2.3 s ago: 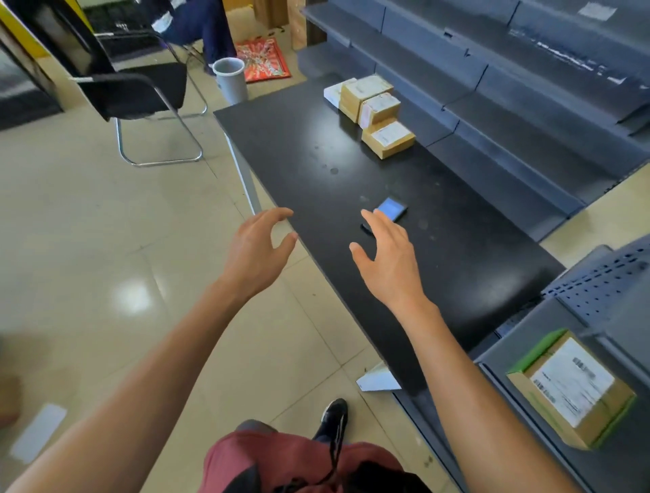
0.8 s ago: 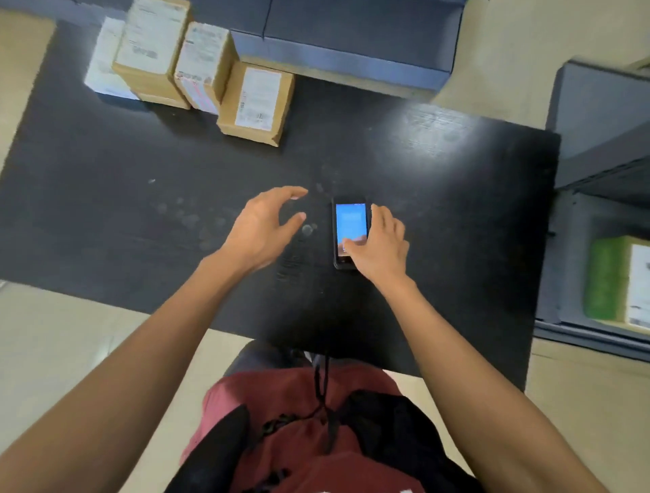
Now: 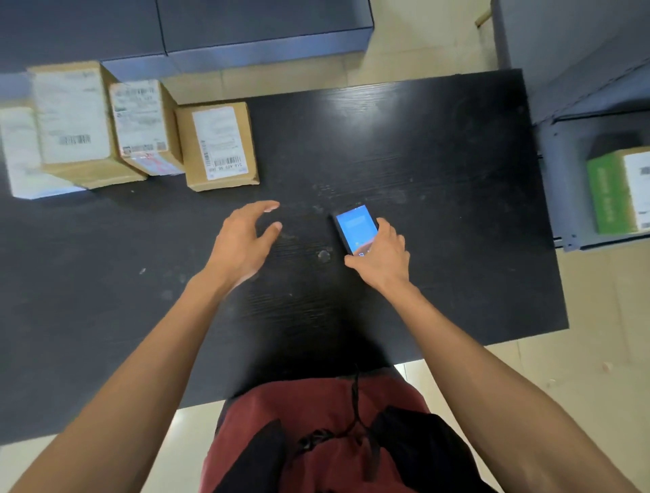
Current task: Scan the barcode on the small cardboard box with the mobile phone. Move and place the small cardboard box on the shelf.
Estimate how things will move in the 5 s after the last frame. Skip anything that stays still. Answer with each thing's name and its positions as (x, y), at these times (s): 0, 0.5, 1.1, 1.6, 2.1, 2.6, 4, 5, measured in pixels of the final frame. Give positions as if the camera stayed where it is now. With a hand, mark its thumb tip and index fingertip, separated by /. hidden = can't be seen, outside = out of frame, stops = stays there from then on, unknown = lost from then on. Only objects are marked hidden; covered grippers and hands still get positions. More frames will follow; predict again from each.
black mobile phone: (359, 234) (276, 203) (243, 206) (248, 208) (246, 213) (282, 225) (272, 240) (272, 240)
small flat cardboard box with white label: (218, 145) (218, 145) (218, 145) (218, 145) (218, 145) (218, 145) (226, 150) (532, 256)
left hand: (276, 222)/(276, 203) (204, 203)/(200, 175) (201, 212)/(193, 185) (203, 213)/(195, 184) (207, 217)/(200, 188) (204, 212)/(197, 182) (201, 194)/(200, 169) (467, 307)/(496, 281)
right hand: (346, 260)/(379, 222) (263, 231)/(298, 193) (229, 235)/(264, 206) (234, 234)/(262, 216) (234, 241)/(262, 224) (272, 252)/(307, 202) (248, 196)/(245, 159) (507, 325)/(564, 306)

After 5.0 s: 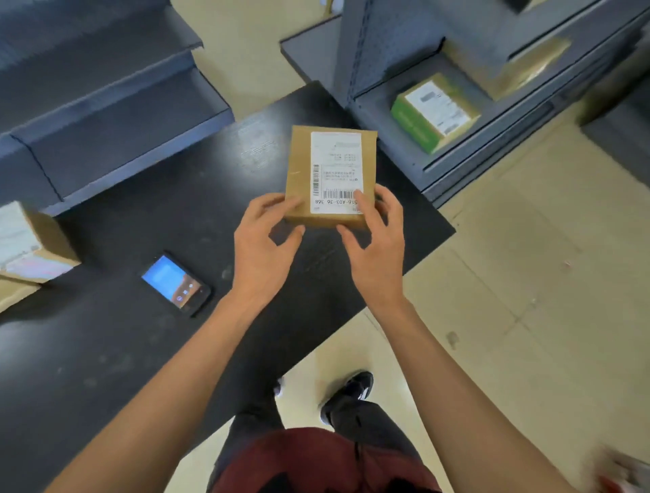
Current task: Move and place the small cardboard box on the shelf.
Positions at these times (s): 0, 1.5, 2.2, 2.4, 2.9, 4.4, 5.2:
small flat cardboard box with white label: (331, 175) outside outside outside outside (587, 43) (544, 29)
left hand: (299, 231)/(298, 199) outside outside outside outside (622, 55)/(618, 44) (577, 41)/(577, 29)
right hand: (342, 231)/(360, 193) outside outside outside outside (639, 44)/(636, 28) (594, 31)/(589, 17)

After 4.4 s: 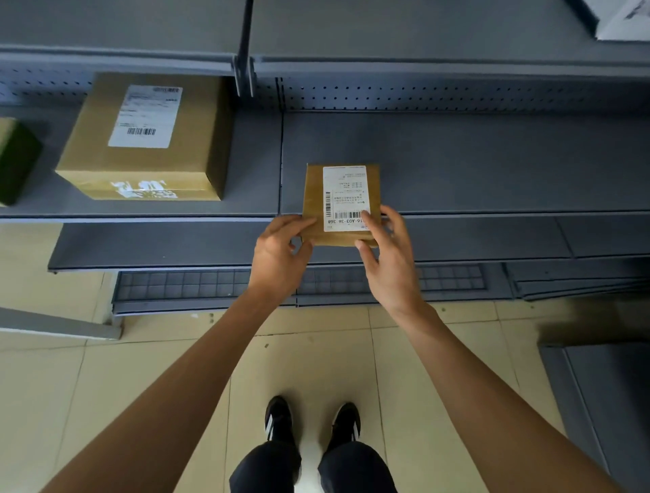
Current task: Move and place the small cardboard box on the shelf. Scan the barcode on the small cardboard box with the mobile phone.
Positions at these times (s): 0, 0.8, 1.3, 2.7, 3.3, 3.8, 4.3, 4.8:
small flat cardboard box with white label: (342, 203) (337, 158) (337, 141) (340, 151) (340, 151) hidden hidden hidden
left hand: (309, 241)/(312, 221) (308, 190)/(315, 173) (309, 171)/(316, 151) outside unknown
right hand: (359, 244)/(363, 214) (353, 191)/(355, 168) (353, 174)/(355, 148) outside unknown

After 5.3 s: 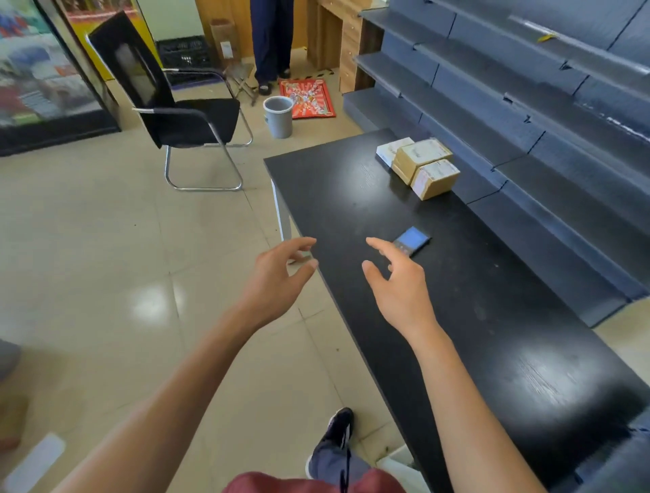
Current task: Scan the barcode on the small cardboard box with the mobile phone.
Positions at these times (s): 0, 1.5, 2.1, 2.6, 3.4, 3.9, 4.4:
black mobile phone: (408, 244) (408, 244) (409, 240) (410, 239) (434, 178) (430, 169) (430, 169)
left hand: (312, 260)/(315, 242) (373, 190)/(382, 188) (388, 209)/(395, 211) (389, 199)/(397, 201) (413, 170)/(424, 168) stops
right hand: (368, 260)/(367, 237) (405, 225)/(421, 221) (391, 237)/(423, 250) (389, 237)/(424, 247) (417, 171)/(441, 185) (413, 164)/(434, 175) (414, 163)/(434, 176)

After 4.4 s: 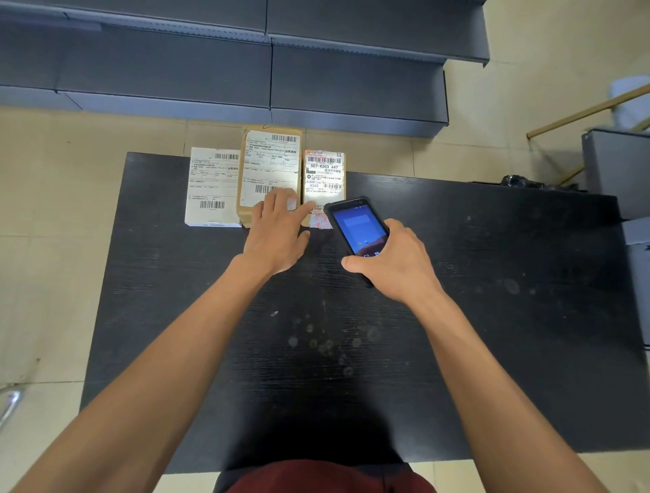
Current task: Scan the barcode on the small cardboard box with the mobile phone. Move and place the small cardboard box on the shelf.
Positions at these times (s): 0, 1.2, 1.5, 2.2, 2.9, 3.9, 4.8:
black mobile phone: (360, 233) (354, 294) (352, 294) (352, 298) (352, 298) (352, 298) hidden
small narrow cardboard box with red-printed tape: (324, 185) (324, 185) (324, 185) (325, 187) (394, 203) outside outside
left hand: (305, 232)/(309, 203) (300, 238)/(307, 211) (302, 242)/(310, 213) (304, 236)/(309, 205) (357, 244)/(367, 211) outside outside
right hand: (344, 260)/(373, 235) (339, 320)/(377, 287) (337, 318)/(375, 289) (329, 222)/(332, 181) (385, 255)/(408, 210) outside outside

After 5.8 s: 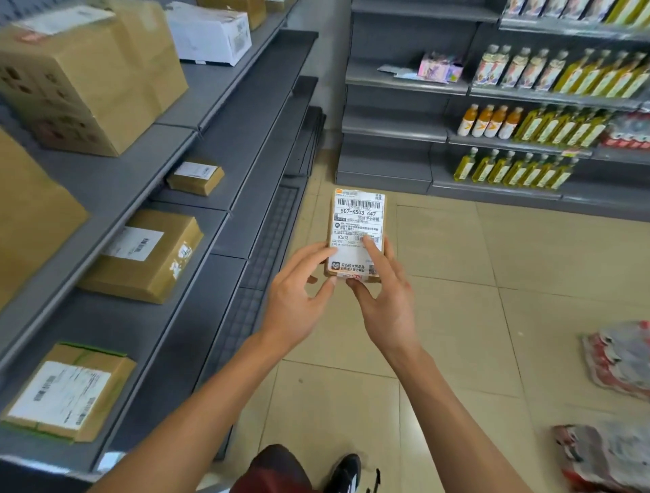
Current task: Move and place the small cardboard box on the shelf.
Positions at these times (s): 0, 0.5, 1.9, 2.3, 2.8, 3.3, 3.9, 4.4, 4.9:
small narrow cardboard box with red-printed tape: (356, 233) (360, 148) (309, 78) (275, 83) (261, 114) (247, 130) (226, 129) stops
left hand: (332, 278)/(332, 245) (344, 186)/(344, 162) (310, 107)/(303, 93) (285, 109)/(274, 97) (274, 131)/(264, 126) (262, 147)/(247, 138) (240, 141)/(223, 134) (239, 141)/(221, 135) (252, 131)/(235, 127)
right hand: (351, 281)/(366, 235) (359, 189)/(368, 152) (318, 104)/(312, 81) (290, 105)/(278, 87) (275, 128)/(260, 117) (259, 144)/(245, 132) (235, 138)/(222, 127) (232, 135)/(220, 120) (253, 123)/(238, 115)

